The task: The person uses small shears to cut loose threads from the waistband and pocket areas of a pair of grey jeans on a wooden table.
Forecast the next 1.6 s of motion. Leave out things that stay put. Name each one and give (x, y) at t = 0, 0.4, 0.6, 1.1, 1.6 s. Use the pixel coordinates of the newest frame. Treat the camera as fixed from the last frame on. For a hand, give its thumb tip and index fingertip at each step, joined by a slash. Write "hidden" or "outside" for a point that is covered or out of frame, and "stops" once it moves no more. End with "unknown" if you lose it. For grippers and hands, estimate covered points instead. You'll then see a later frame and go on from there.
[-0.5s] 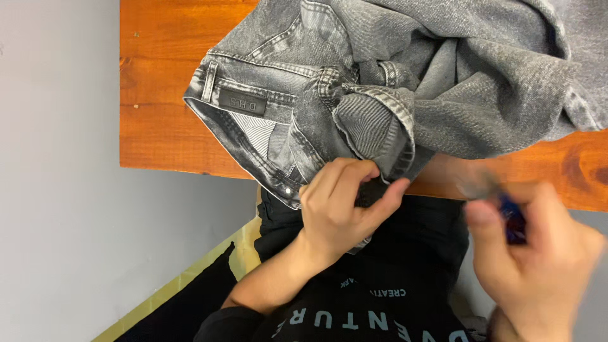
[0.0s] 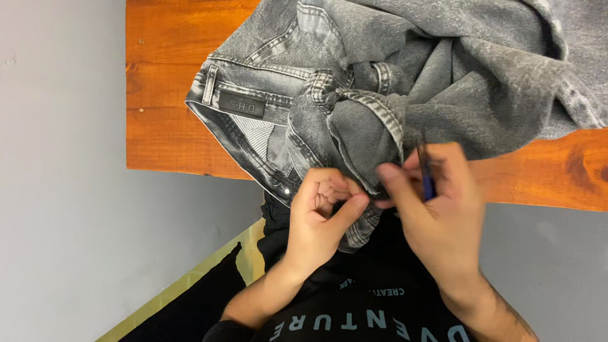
small blue thread shears: (426, 171) (403, 213) (392, 224) (378, 206) (408, 223)
left hand: (363, 201)/(345, 192) (359, 199)/(329, 184) (358, 200)/(328, 185) (353, 201)/(321, 187) (389, 240)/(371, 235)
right hand: (391, 173)/(419, 176) (415, 226)/(418, 252) (404, 218)/(409, 257) (384, 213)/(405, 247) (433, 231)/(445, 261)

